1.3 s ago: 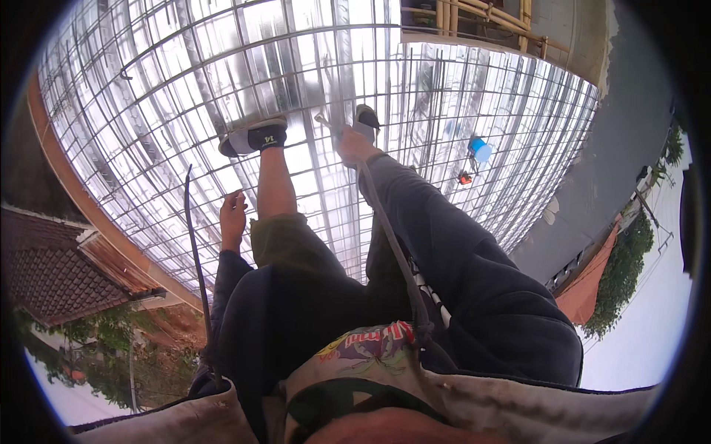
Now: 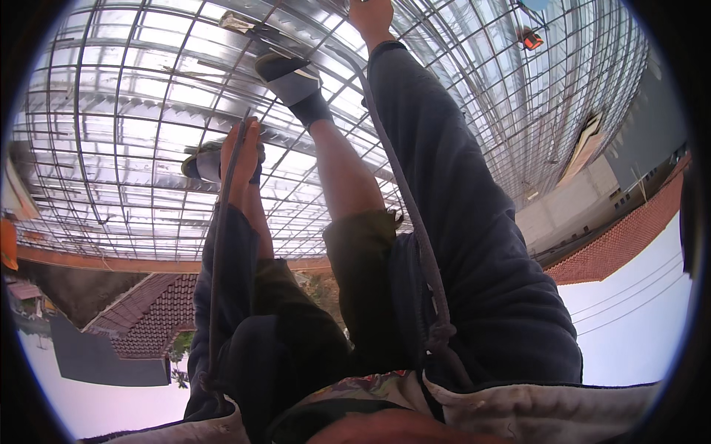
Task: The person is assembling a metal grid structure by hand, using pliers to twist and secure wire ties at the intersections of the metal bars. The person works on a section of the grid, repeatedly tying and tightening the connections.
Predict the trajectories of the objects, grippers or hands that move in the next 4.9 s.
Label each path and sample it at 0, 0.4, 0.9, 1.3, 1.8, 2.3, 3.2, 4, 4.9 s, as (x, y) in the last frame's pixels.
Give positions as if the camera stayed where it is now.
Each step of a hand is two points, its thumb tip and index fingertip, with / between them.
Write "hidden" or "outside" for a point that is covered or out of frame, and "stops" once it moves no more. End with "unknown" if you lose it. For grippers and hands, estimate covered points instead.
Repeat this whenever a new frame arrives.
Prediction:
thin tie wire: hidden (351, 20) (394, 47) (380, 60) (391, 69) (405, 79) (446, 141) hidden hidden
left hand: (253, 125)/(257, 122) (348, 18)/(342, 17) (390, 42)/(387, 47) (381, 51)/(375, 53) (388, 63)/(380, 63) (397, 61)/(392, 62) (371, 156)/(365, 159) (345, 12)/(356, 16) unknown
right hand: outside (363, 15)/(358, 17) (400, 52)/(389, 53) (384, 66)/(376, 68) (399, 71)/(390, 73) (425, 72)/(417, 73) (495, 129)/(495, 128) (540, 193)/(533, 189) (254, 348)/(233, 320)

